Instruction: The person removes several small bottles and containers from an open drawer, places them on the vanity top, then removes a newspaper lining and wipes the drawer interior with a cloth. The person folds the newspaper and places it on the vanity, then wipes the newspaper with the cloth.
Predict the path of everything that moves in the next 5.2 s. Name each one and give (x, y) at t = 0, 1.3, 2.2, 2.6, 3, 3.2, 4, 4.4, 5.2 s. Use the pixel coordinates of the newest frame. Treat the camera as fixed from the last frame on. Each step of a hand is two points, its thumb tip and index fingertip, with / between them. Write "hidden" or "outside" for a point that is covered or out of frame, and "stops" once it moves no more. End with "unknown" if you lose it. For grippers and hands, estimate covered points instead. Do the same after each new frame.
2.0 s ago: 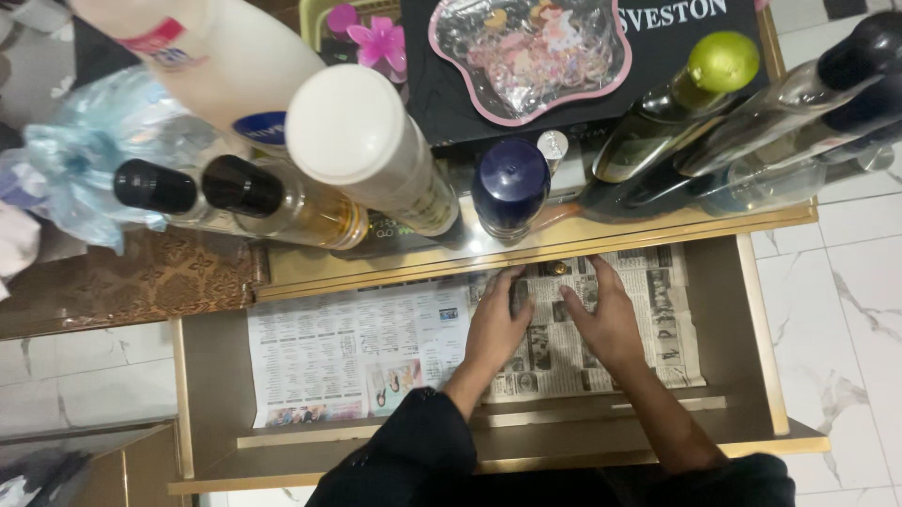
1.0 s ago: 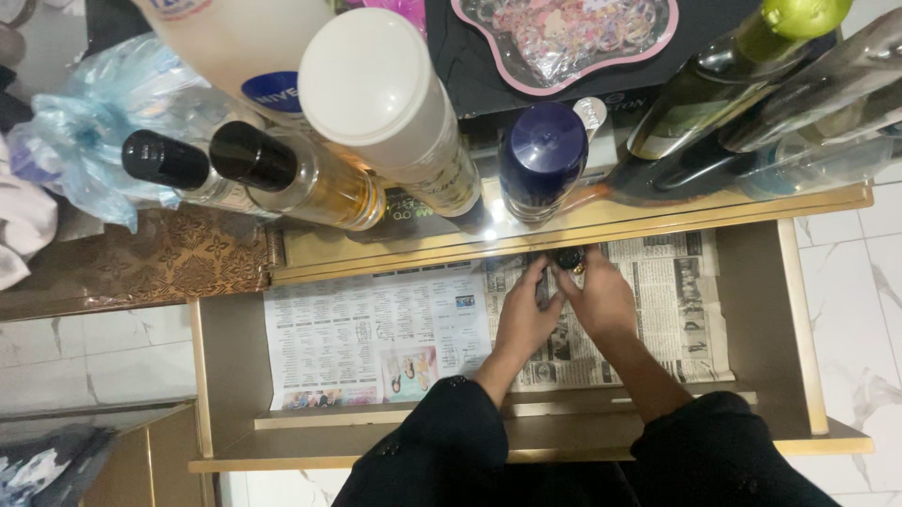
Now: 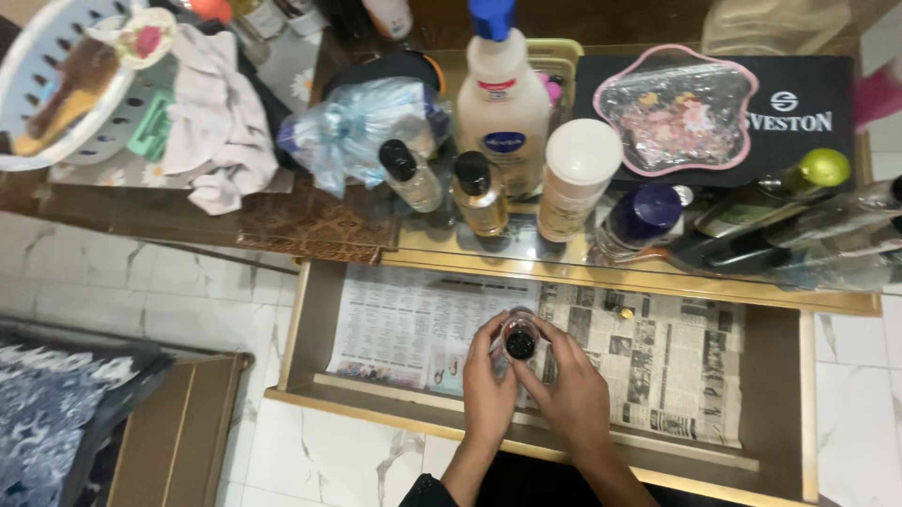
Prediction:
red perfume bottle with black cap: (519, 338) (424, 228) (452, 208) stops
small gold-capped bottle: (626, 313) (626, 313) (626, 313) (626, 313) (626, 313) (626, 313) (625, 329) (626, 336) (707, 252)
left hand: (513, 356)/(505, 313) (420, 255)/(395, 214) (491, 297)/(490, 273) (574, 344)/(576, 319) (635, 342)/(632, 314) (642, 343)/(637, 311) (629, 356)/(631, 323) (630, 371)/(634, 331) (704, 299)/(715, 250)
right hand: (514, 362)/(537, 319) (412, 291)/(433, 237) (507, 321)/(512, 285) (612, 355)/(620, 325) (657, 354)/(673, 322) (655, 349)/(675, 318) (640, 352)/(649, 321) (645, 367)/(656, 333) (731, 296)/(748, 252)

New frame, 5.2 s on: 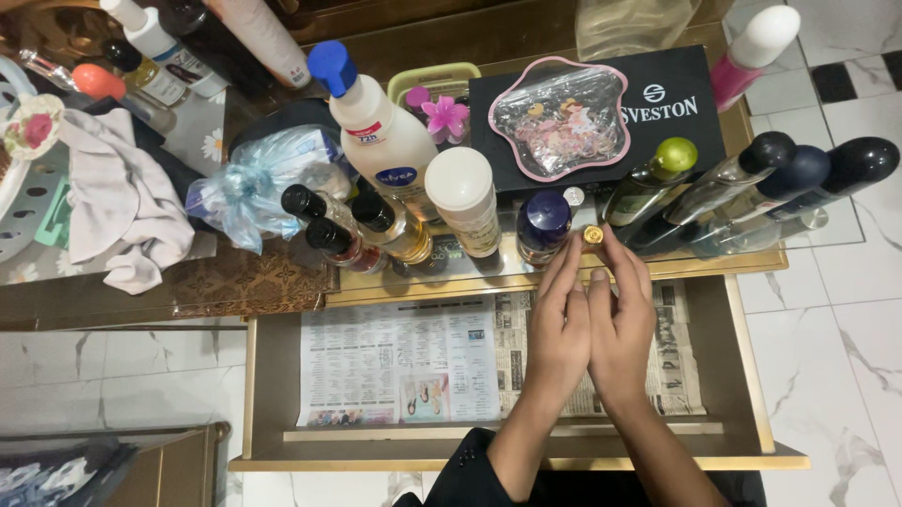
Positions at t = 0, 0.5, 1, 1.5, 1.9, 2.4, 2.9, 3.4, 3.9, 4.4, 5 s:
small gold-capped bottle: (592, 238) (584, 221) stops
left hand: (579, 281)/(580, 233) (583, 280)/(581, 228) (571, 350)/(574, 323) (542, 365)/(528, 345) (541, 377)/(518, 353) (546, 382)/(531, 358) (557, 390)/(546, 362) (539, 408)/(555, 383) (546, 409)/(558, 376) (554, 409)/(556, 375) (538, 387)/(556, 364)
right hand: (600, 273)/(606, 229) (600, 268)/(609, 226) (635, 342)/(636, 317) (659, 371)/(679, 354) (657, 382)/(707, 366) (651, 386)/(708, 374) (654, 388)/(707, 377) (644, 396)/(696, 378) (617, 413)/(623, 371) (610, 405)/(609, 385) (614, 390)/(626, 374)

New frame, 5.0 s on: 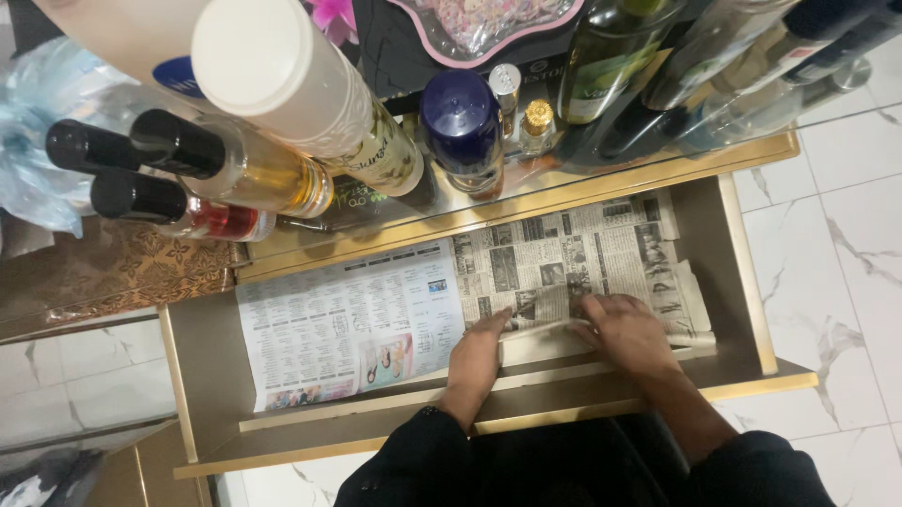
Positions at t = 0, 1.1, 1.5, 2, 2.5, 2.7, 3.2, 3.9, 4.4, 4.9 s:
folded newspaper: (581, 282) (716, 485) outside outside outside outside outside outside outside outside
left hand: (490, 339)/(507, 309) (496, 459)/(485, 406) outside/(481, 489) outside outside outside outside outside outside outside
right hand: (574, 326)/(585, 306) (789, 457)/(756, 393) outside/(748, 429) outside outside outside outside outside outside outside

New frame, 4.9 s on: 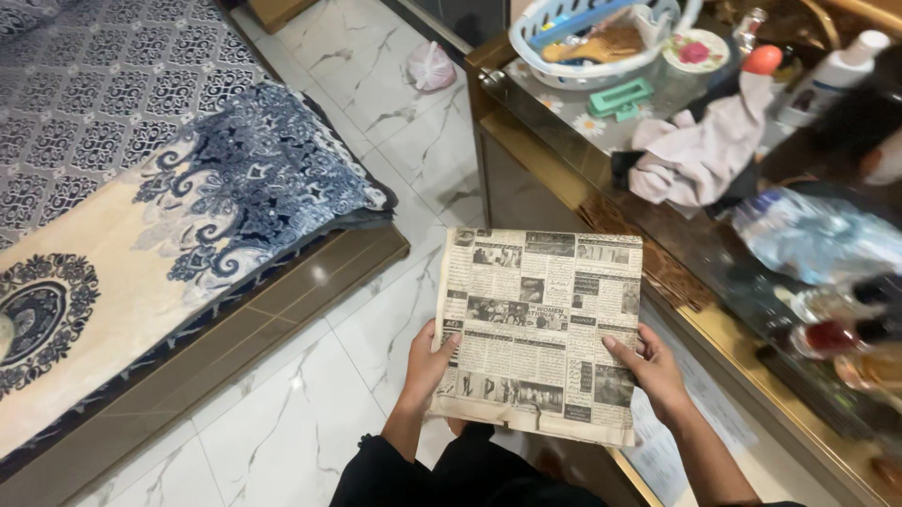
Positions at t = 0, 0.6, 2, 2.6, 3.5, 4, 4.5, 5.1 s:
folded newspaper: (540, 332) (419, 279) (314, 186) (289, 166) (297, 170) (292, 170) stops
left hand: (458, 335)/(458, 324) (339, 289)/(342, 282) (259, 214)/(254, 199) (246, 211)/(239, 187) (289, 212)/(273, 193) (325, 193)/(326, 178) (330, 193)/(325, 170) (315, 190)/(325, 179)
right hand: (610, 343)/(612, 322) (475, 273)/(480, 261) (352, 153)/(344, 143) (334, 144)/(324, 128) (344, 187)/(344, 178) (354, 170)/(356, 155) (365, 166)/(373, 150) (365, 162)/(373, 150)

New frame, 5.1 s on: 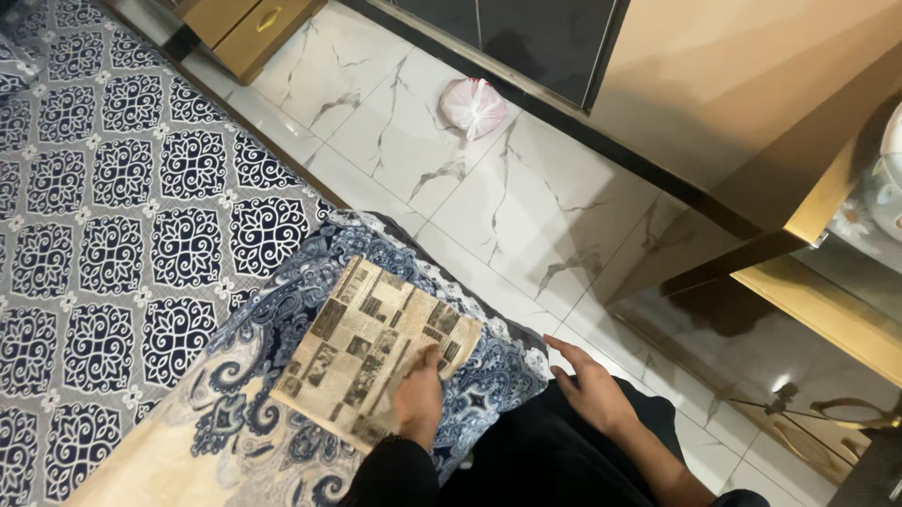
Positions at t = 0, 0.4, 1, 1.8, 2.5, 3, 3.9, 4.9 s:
folded newspaper: (375, 352) (411, 358) (492, 346) (647, 303) (745, 328) (743, 299) (792, 385) (864, 391)
left hand: (427, 372)/(431, 347) (467, 369)/(468, 340) (487, 339)/(470, 312) (574, 302)/(568, 294) (641, 286)/(669, 271) (708, 291)/(746, 236) (714, 271)/(684, 248) (797, 204)/(786, 204)
right hand: (552, 371)/(546, 337) (506, 365)/(525, 332) (571, 330)/(563, 338) (742, 342)/(729, 332) (869, 385)/outside (795, 368)/(794, 349) outside/(876, 400) outside

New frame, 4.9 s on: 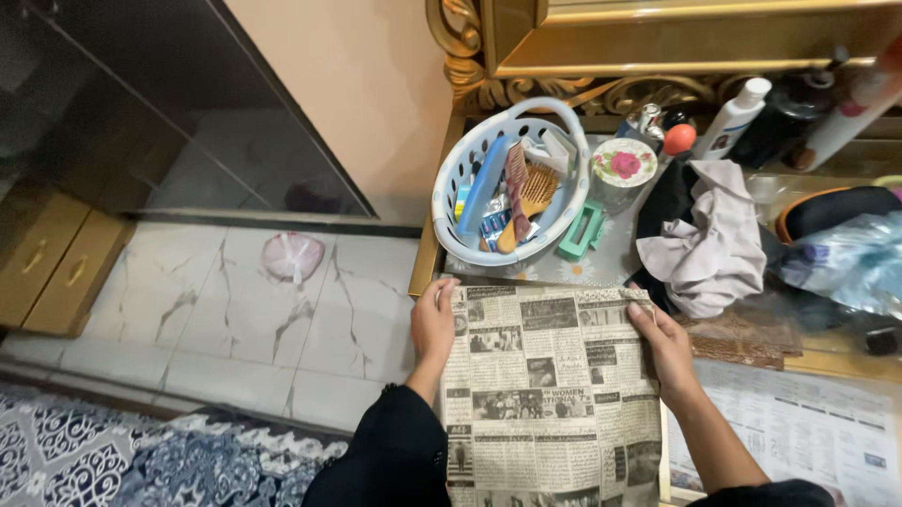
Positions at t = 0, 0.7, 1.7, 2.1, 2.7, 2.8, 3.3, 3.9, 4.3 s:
folded newspaper: (550, 394) (563, 342) (569, 319) (574, 318) (568, 324) (567, 323) (554, 315) (539, 304) (534, 302)
light blue plastic basket of combs: (510, 186) (510, 186) (524, 169) (528, 164) (535, 175) (536, 175) (521, 172) stops
left hand: (448, 284)/(453, 283) (523, 296)/(485, 260) (549, 296)/(497, 254) (555, 293)/(511, 247) (546, 297)/(513, 256) (543, 300)/(513, 259) (543, 321)/(530, 282) (557, 369)/(553, 317) (555, 400)/(548, 348)
right hand: (637, 310)/(623, 302) (617, 262)/(632, 261) (535, 235)/(524, 247) (537, 229)/(525, 241) (546, 245)/(533, 255) (548, 247)/(536, 255) (580, 281)/(578, 270) (590, 358)/(600, 314) (603, 407)/(626, 363)

